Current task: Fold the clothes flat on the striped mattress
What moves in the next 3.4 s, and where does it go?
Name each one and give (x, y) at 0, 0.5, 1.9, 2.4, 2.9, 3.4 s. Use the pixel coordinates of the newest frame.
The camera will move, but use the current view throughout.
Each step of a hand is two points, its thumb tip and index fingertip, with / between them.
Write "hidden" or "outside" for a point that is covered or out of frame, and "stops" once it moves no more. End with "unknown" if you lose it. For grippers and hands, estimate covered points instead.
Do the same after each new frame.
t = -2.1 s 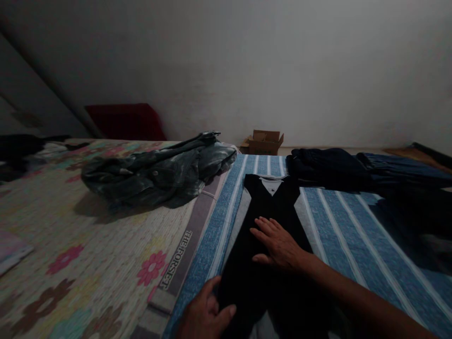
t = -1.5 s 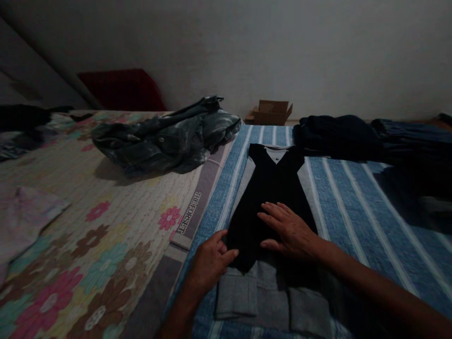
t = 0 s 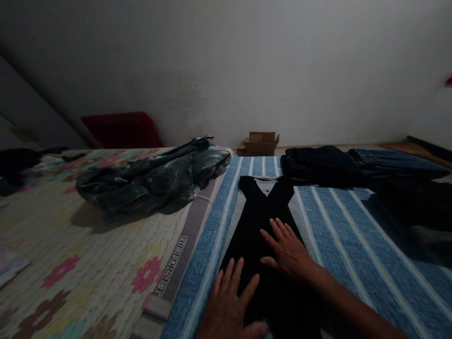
left hand: (257, 329)/(258, 279) (255, 307)/(251, 270) (249, 338)/(240, 279) outside/(242, 280) (221, 314)/(217, 278) (228, 327)/(241, 303)
right hand: (261, 260)/(261, 231) (261, 261)/(261, 232) outside/(249, 320) outside/(246, 319) outside/(247, 328) outside

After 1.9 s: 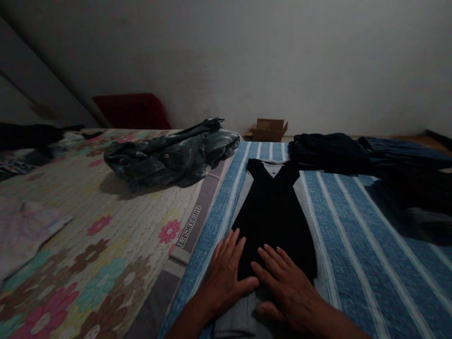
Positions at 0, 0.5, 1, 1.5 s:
left hand: (251, 280)/(245, 240) (250, 282)/(246, 241) (229, 261)/(226, 237) (235, 270)/(246, 255)
right hand: (260, 315)/(252, 267) (259, 310)/(250, 267) (263, 307)/(250, 272) outside/(251, 281)

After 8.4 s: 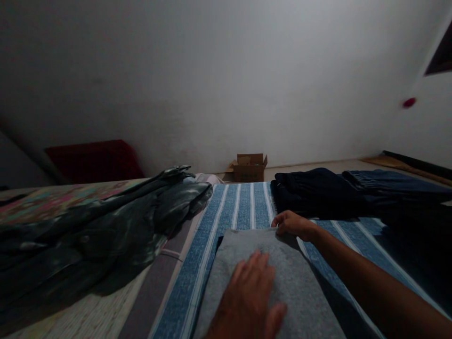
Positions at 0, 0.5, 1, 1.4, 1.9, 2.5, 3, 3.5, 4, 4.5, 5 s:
gray polo shirt with black sleeves: (265, 281) (263, 279) (263, 294) stops
left hand: (276, 305)/(276, 268) outside/(281, 290) (286, 333)/(286, 289) (288, 337)/(284, 282) (258, 334)/(250, 290) (259, 338)/(252, 293) outside/(252, 294) outside/(252, 295) (260, 337)/(253, 292) (255, 306)/(246, 276) (257, 286)/(243, 257)
right hand: (279, 234)/(274, 231) (278, 231)/(269, 228) (264, 269)/(256, 260) (260, 291)/(257, 268) outside/(262, 300) outside/(260, 302) outside/(259, 304) outside/(261, 305) outside/(260, 303) (266, 338)/(268, 287) (264, 312)/(271, 270)

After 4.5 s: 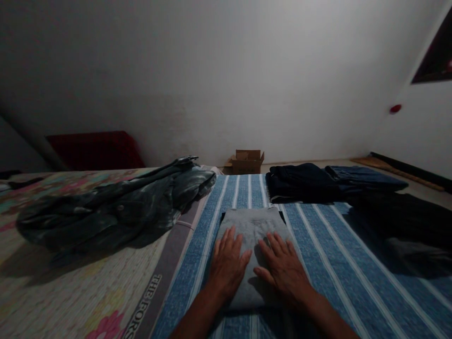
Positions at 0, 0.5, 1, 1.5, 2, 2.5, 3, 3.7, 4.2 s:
left hand: (249, 251)/(242, 237) (251, 244)/(241, 227) (256, 226)/(248, 214) (260, 224)/(251, 213) (264, 222)/(250, 213) (265, 224)/(251, 214) (264, 225)/(251, 215) (254, 228)/(250, 217) (253, 229)/(249, 218)
right hand: (255, 268)/(258, 243) (255, 256)/(261, 234) (257, 249)/(263, 228) (259, 249)/(264, 227) (261, 249)/(265, 225) (261, 249)/(265, 227) (269, 235)/(268, 228) (254, 222)/(260, 221) (254, 223)/(259, 221)

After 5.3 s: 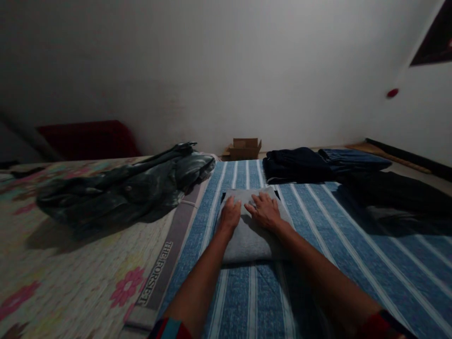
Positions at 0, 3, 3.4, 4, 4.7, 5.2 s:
gray polo shirt with black sleeves: (253, 224) (255, 230) (256, 242) (252, 243) stops
left hand: (238, 201)/(235, 195) (237, 261)/(246, 243) (232, 280)/(247, 257) (253, 261)/(250, 237) (271, 272)/(259, 240) (271, 272)/(259, 240)

